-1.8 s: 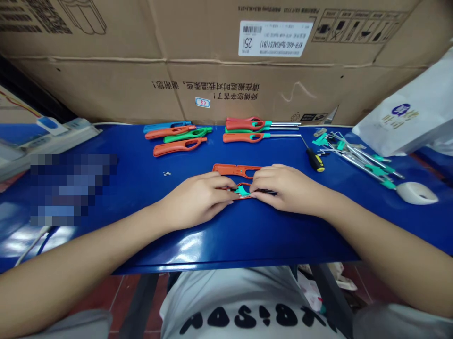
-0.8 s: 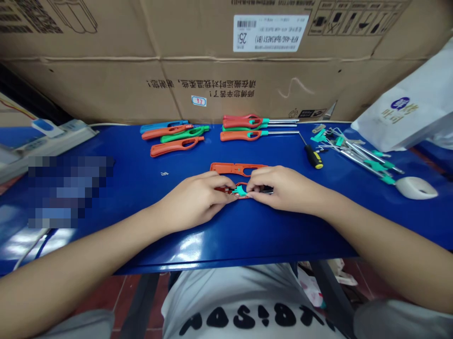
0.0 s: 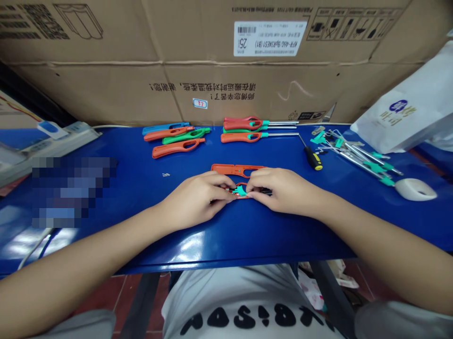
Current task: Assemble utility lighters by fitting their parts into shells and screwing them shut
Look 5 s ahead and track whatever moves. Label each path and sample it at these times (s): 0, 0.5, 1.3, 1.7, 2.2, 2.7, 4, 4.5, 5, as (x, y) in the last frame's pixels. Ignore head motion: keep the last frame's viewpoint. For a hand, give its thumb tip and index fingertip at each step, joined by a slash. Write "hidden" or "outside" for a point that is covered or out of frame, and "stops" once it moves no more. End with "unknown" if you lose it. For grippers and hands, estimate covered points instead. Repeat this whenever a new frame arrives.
left hand: (231, 199)/(238, 203) (230, 199)/(243, 199) (234, 197)/(240, 198) (235, 197)/(238, 200) (230, 203)/(235, 205) (231, 199)/(235, 202) (220, 196)/(228, 195) (213, 194)/(217, 188) (221, 197)/(227, 191)
right hand: (251, 194)/(250, 198) (251, 193)/(250, 198) (250, 194)/(249, 198) (247, 196)/(248, 200) (247, 197)/(247, 200) (247, 195)/(247, 199) (256, 179)/(256, 179) (255, 179)/(254, 178) (245, 201)/(230, 190)

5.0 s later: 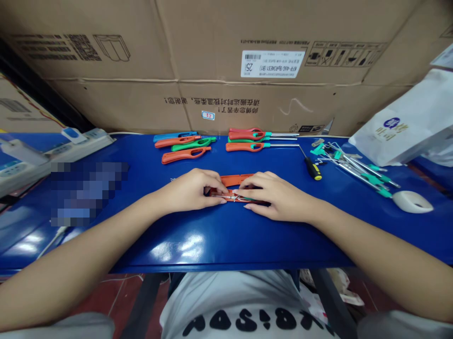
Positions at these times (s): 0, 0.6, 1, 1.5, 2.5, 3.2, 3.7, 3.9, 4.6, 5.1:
orange lighter cover half-shell: (236, 180) (236, 180) (236, 180) (236, 180) (236, 180) (236, 180) (236, 180) (237, 177) (235, 182) (235, 190)
left hand: (226, 202)/(231, 197) (229, 198)/(230, 195) (230, 198)/(227, 196) (228, 198)/(228, 196) (226, 196)/(226, 196) (224, 194)/(225, 195) (224, 195)/(225, 196) (224, 191)/(225, 189) (222, 192)/(229, 181) (220, 199)/(223, 192)
right hand: (248, 207)/(234, 196) (249, 209)/(235, 196) (249, 209)/(239, 199) (247, 208)/(235, 196) (247, 211)/(236, 197) (249, 210)/(236, 196) (247, 208)/(235, 193) (258, 183)/(247, 180) (252, 182)/(249, 172) (250, 196)/(243, 185)

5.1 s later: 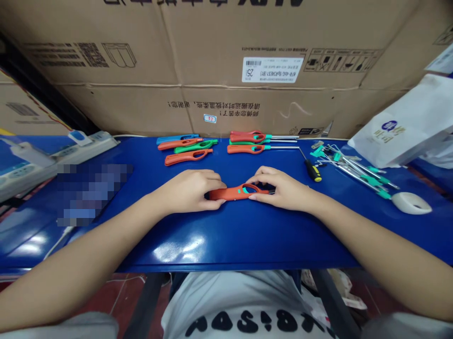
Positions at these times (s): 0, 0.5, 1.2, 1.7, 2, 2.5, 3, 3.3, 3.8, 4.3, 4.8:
orange lighter body with teal trigger and metal tube: (241, 195) (236, 196) (238, 191) (243, 190) (243, 182) (242, 190) (241, 202) (239, 193) (228, 169) (237, 184) (238, 184)
orange lighter cover half-shell: (236, 192) (233, 194) (236, 189) (240, 188) (240, 180) (240, 188) (239, 201) (237, 192) (225, 168) (233, 184) (233, 184)
left hand: (222, 201)/(225, 194) (224, 204)/(226, 195) (228, 197)/(228, 193) (229, 193)/(231, 191) (223, 187)/(223, 184) (237, 184)/(238, 194) (239, 211)/(231, 208) (232, 204)/(227, 197) (212, 178)/(207, 177) (227, 193)/(220, 194) (228, 187)/(221, 199)
right hand: (251, 198)/(245, 187) (250, 200)/(243, 187) (252, 194)/(245, 189) (256, 194)/(254, 190) (264, 184)/(264, 183) (251, 199)/(240, 184) (252, 204)/(250, 205) (255, 197)/(258, 199) (281, 172)/(281, 168) (262, 186)/(261, 185) (265, 185)/(263, 182)

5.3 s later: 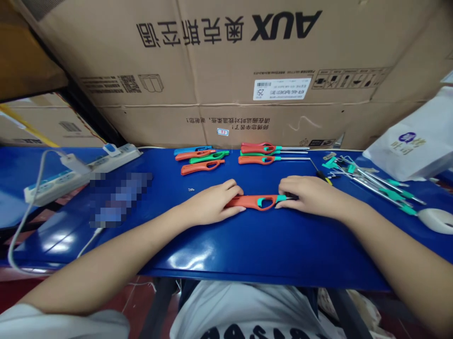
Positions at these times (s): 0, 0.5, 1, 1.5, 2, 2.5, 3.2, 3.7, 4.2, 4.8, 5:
orange lighter body with teal trigger and metal tube: (256, 202) (259, 206) (266, 207) (260, 209) (260, 210) (259, 209) (266, 208) stops
orange lighter cover half-shell: (252, 202) (254, 205) (262, 206) (257, 209) (256, 209) (255, 208) (261, 207) stops
black and yellow screwdriver: (322, 177) (322, 177) (271, 168) (222, 183) (218, 186) (220, 184) (255, 165) (279, 159) stops
tiny silver screw: hidden hidden hidden hidden hidden (188, 190) (213, 170) (233, 155) stops
left hand: (244, 208)/(242, 202) (236, 214)/(238, 208) (243, 216)/(247, 204) (242, 219)/(245, 211) (242, 217)/(246, 211) (241, 217)/(246, 209) (252, 205)/(251, 195) (227, 171)/(227, 167) (214, 174)/(220, 170) (215, 176)/(218, 174) (210, 175)/(211, 177)
right hand: (276, 204)/(282, 199) (320, 187)/(328, 188) (276, 174)/(277, 172) (232, 178)/(238, 186) (228, 184)/(229, 187) (229, 182)/(231, 186) (267, 160)/(274, 171) (290, 156)/(297, 167) stops

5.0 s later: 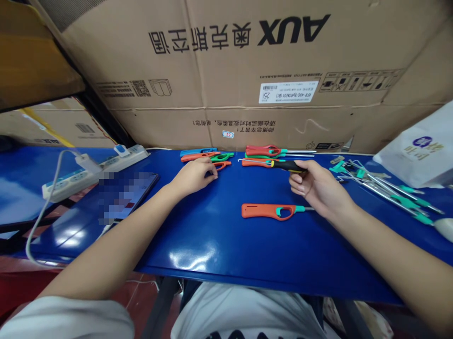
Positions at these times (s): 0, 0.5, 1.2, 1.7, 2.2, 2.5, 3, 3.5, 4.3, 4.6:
orange lighter cover half-shell: (268, 211) (268, 211) (268, 211) (268, 211) (268, 210) (268, 211) (268, 210) (268, 209) (274, 215) (274, 219)
black and yellow screwdriver: (285, 165) (284, 166) (282, 168) (290, 163) (302, 174) (297, 177) (295, 182) (299, 180) (300, 183) (288, 188)
tiny silver screw: (239, 160) (238, 162) (237, 167) (240, 173) (257, 201) (255, 203) (254, 203) (259, 202) (263, 213) (259, 221)
left hand: (215, 177)/(216, 178) (199, 187)/(202, 189) (238, 177)/(239, 169) (241, 179)/(238, 179) (258, 209)/(255, 209) (257, 209)/(253, 209) (257, 209)/(252, 210) (256, 207)/(257, 194) (263, 232)/(268, 204) (266, 238)/(272, 213)
right hand: (293, 162)/(300, 171) (292, 163)/(300, 173) (290, 164)/(297, 174) (302, 157)/(306, 168) (309, 161)/(306, 160) (303, 166)/(301, 165) (296, 176)/(297, 173) (298, 173)/(300, 171) (290, 183)/(309, 161) (276, 195)/(291, 170)

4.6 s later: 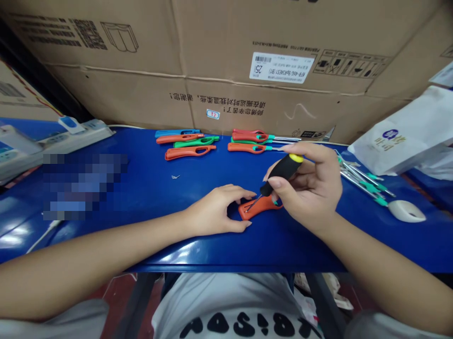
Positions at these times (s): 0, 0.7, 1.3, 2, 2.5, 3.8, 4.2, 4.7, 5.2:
black and yellow screwdriver: (280, 174) (275, 180) (266, 179) (271, 182) (278, 187) (276, 184) (270, 183) (267, 183) (279, 193)
left hand: (251, 226)/(258, 200) (249, 223)/(259, 203) (250, 224)/(257, 207) (250, 226)/(256, 218) (249, 226)/(260, 217) (249, 225)/(265, 212) (249, 227)/(258, 212) (248, 221)/(247, 208) (249, 219)/(241, 211)
right hand: (265, 182)/(284, 153) (261, 190)/(279, 157) (260, 195)/(264, 155) (272, 191)/(261, 153) (269, 190)/(263, 163) (279, 193)/(266, 162) (277, 195)/(258, 160) (266, 196)/(258, 161) (260, 200)/(261, 174)

